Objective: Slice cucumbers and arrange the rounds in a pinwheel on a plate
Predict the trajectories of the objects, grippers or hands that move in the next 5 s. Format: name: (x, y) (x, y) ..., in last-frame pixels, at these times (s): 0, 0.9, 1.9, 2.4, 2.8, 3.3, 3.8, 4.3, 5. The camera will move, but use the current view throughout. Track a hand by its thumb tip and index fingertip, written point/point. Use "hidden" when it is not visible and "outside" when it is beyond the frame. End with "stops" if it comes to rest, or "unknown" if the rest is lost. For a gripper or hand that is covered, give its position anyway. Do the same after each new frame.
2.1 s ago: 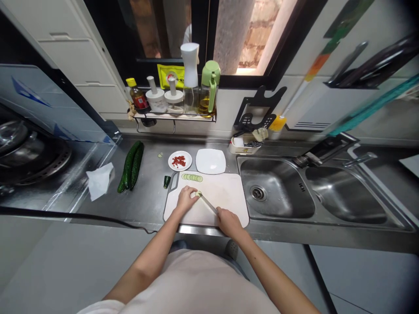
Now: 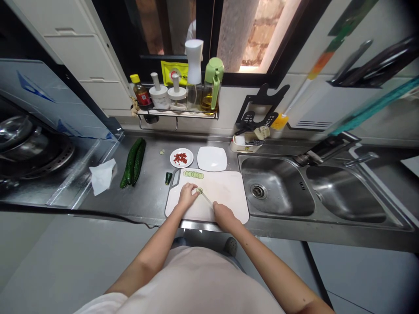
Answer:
kitchen knife: (209, 201) (210, 201) (209, 199) (211, 200) (217, 204) (229, 192) stops
cucumber slice: (200, 191) (200, 191) (200, 191) (200, 191) (200, 191) (200, 190) (198, 191) (186, 180) (185, 180)
left hand: (198, 192)/(197, 188) (198, 192)/(198, 188) (198, 191)/(198, 188) (198, 191)/(198, 188) (198, 191)/(198, 188) (200, 191)/(201, 188) (196, 188)/(197, 187) (182, 179)/(184, 177) (201, 177)/(201, 173)
right hand: (218, 212)/(214, 209) (220, 214)/(216, 212) (218, 205)/(215, 204) (224, 210)/(219, 208) (228, 214)/(225, 212) (233, 202)/(233, 202) stops

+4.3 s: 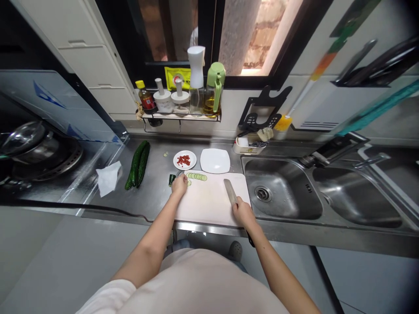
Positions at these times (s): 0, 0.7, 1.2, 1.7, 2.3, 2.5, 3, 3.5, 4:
kitchen knife: (231, 194) (230, 193) (230, 193) (230, 194) (218, 204) (216, 205) stops
cucumber slice: (204, 178) (204, 178) (205, 184) (206, 193) stops
left hand: (185, 181)/(187, 179) (204, 179)/(204, 175) (202, 183)/(204, 182) (202, 192)/(204, 190) (201, 190)/(201, 188) stops
right hand: (236, 203)/(235, 203) (235, 204)/(234, 202) (235, 204)/(234, 202) (235, 204)/(234, 202) (227, 215)/(225, 213) (226, 216)/(223, 214) (226, 218)/(223, 214) (227, 220)/(221, 214) (225, 216)/(220, 211)

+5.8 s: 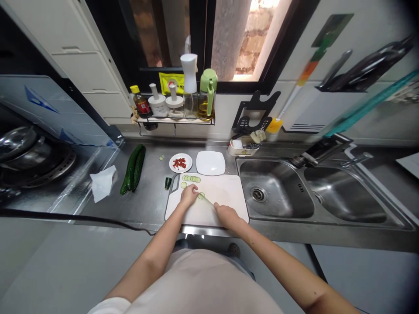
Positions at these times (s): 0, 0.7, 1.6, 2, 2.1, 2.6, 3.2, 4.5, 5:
kitchen knife: (209, 201) (215, 208) (224, 191) stops
cucumber slice: (202, 195) (202, 195) (202, 195) (202, 195) (202, 195) (203, 195) (192, 190) hidden hidden
left hand: (198, 192)/(197, 189) (199, 193)/(198, 190) (201, 194)/(199, 192) (201, 194)/(200, 192) (201, 194)/(200, 192) (202, 195)/(200, 193) (194, 188)/(191, 190) (195, 182)/(196, 177) (196, 180)/(198, 178)
right hand: (221, 212)/(216, 209) (227, 220)/(223, 216) (228, 202)/(228, 198) stops

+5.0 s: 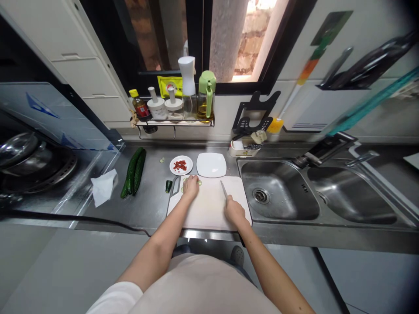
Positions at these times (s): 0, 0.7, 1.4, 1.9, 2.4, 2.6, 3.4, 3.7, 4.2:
kitchen knife: (225, 191) (225, 191) (218, 209) (216, 212) (215, 211) stops
cucumber slice: (199, 182) (203, 200) stops
left hand: (197, 182)/(199, 181) (200, 199)/(202, 197) (198, 198)/(199, 196) stops
right hand: (230, 206)/(228, 201) (230, 206)/(228, 201) (230, 220)/(229, 219) (228, 225)/(226, 222) (229, 225)/(225, 222) (230, 225)/(224, 220) (225, 219)/(219, 215) (228, 223)/(223, 218) (227, 223)/(222, 218)

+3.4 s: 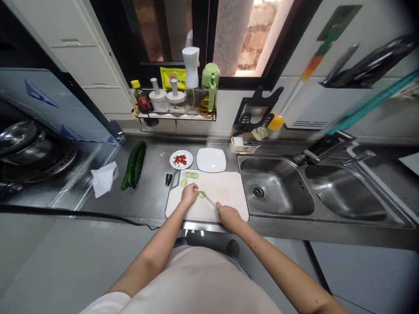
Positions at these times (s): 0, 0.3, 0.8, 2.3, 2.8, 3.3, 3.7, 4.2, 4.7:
kitchen knife: (211, 201) (213, 204) (212, 203) (213, 203) (211, 200) (210, 199) (212, 201) (218, 205) (232, 190)
right hand: (223, 212)/(218, 208) (226, 216)/(221, 212) (225, 216)/(220, 211) (226, 216)/(221, 212) (223, 209)/(218, 206) (223, 205)/(219, 205) (227, 211)/(221, 208) (228, 215)/(228, 213) (235, 201)/(235, 200)

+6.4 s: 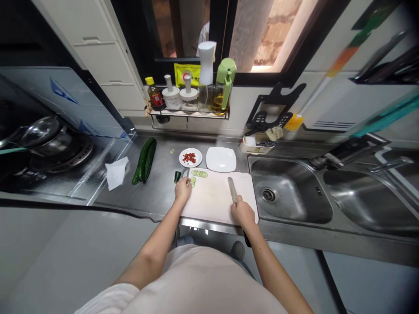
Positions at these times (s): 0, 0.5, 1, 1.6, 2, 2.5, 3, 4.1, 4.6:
kitchen knife: (233, 191) (233, 190) (232, 191) (229, 193) (228, 196) (225, 201) stops
cucumber slice: (205, 174) (205, 174) (205, 176) (211, 191) stops
left hand: (189, 183)/(191, 180) (204, 175)/(204, 171) (204, 175)/(205, 176) (208, 190)/(209, 188) (205, 189)/(206, 187) stops
right hand: (236, 204)/(237, 201) (236, 204)/(236, 201) (236, 204)/(236, 201) (236, 207)/(235, 203) (237, 207)/(236, 205) (236, 212)/(237, 211) (235, 211)/(235, 211) (233, 207)/(230, 205) (236, 210)/(234, 209)

